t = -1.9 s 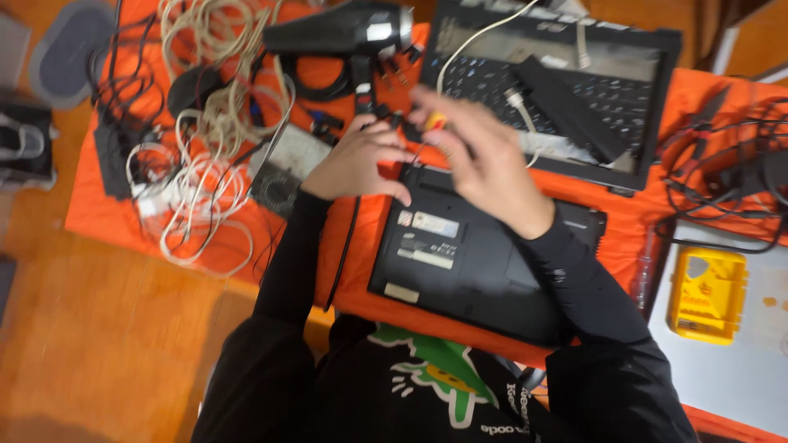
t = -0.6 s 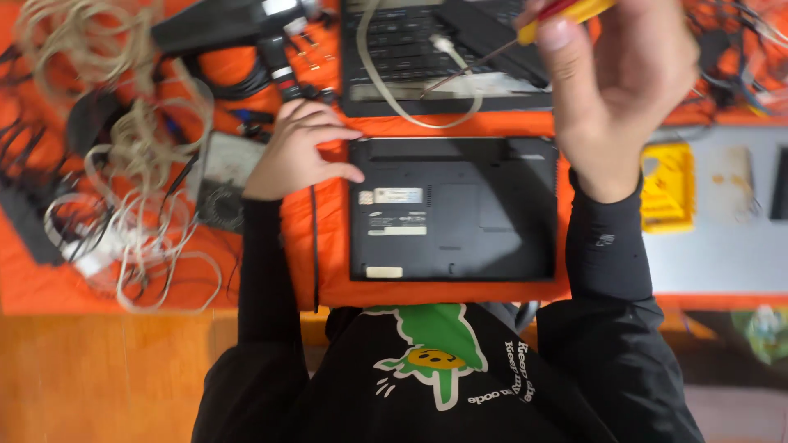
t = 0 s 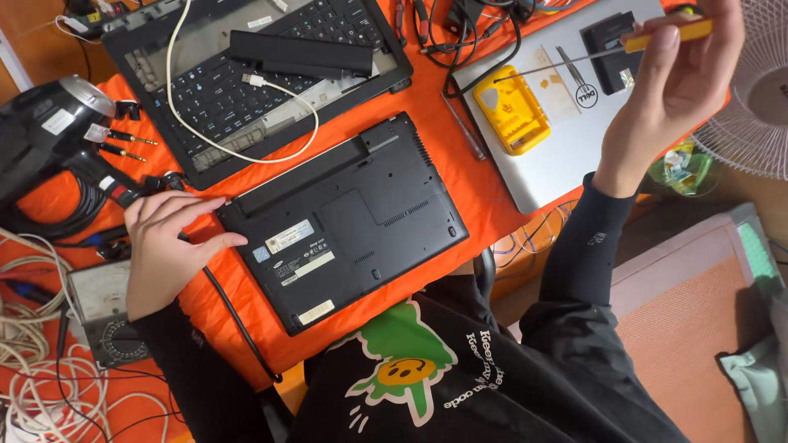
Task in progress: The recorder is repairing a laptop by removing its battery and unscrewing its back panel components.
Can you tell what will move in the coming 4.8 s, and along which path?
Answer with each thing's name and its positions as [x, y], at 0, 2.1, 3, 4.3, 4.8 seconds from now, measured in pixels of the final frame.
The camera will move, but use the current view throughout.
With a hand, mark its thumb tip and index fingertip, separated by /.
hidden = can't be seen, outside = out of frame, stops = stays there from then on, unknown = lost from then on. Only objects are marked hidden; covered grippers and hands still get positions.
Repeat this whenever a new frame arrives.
yellow-handled screwdriver: [630, 44] [567, 133] [215, 240] hidden hidden
left hand: [243, 241]/[218, 203] [251, 249]/[211, 196] [241, 232]/[218, 210] [225, 251]/[205, 222] [222, 252]/[205, 227]
right hand: [667, 25]/outside [619, 143]/[612, 163] [224, 241]/[211, 212] [184, 320]/[170, 318] [183, 312]/[171, 313]

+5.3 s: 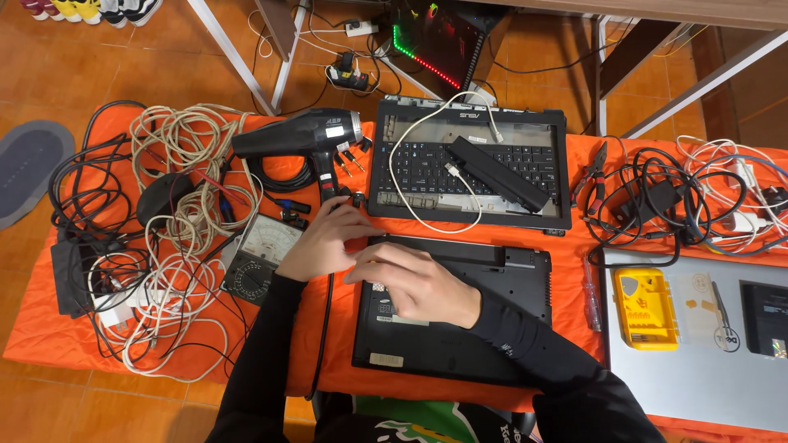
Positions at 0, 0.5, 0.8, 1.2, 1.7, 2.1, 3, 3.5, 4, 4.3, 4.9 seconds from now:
right hand: [384, 275]/[358, 276] [357, 296]/[349, 284] [367, 289]/[347, 285] [377, 292]/[340, 290] [376, 295]/[339, 296] [355, 309]/[339, 295] [360, 296]/[334, 283] [358, 298]/[332, 286] [363, 296]/[333, 288] stops

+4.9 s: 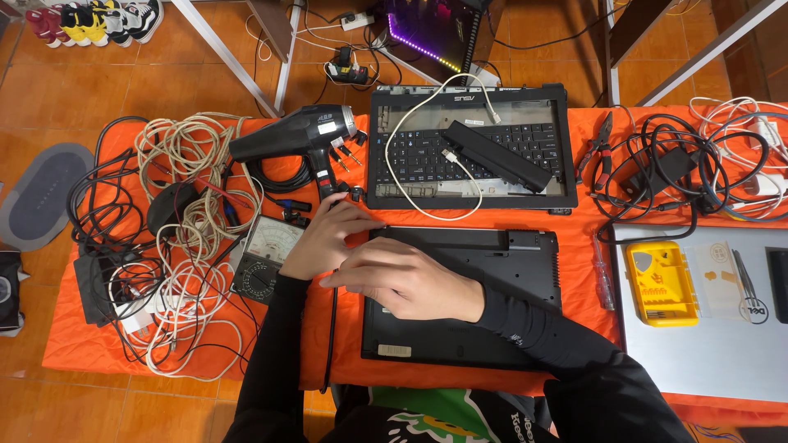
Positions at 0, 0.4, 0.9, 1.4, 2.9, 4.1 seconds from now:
right hand: [370, 286]/[333, 285] [368, 287]/[331, 285] [371, 287]/[331, 286] [368, 288]/[331, 286] [369, 286]/[332, 282] [354, 294]/[335, 285]

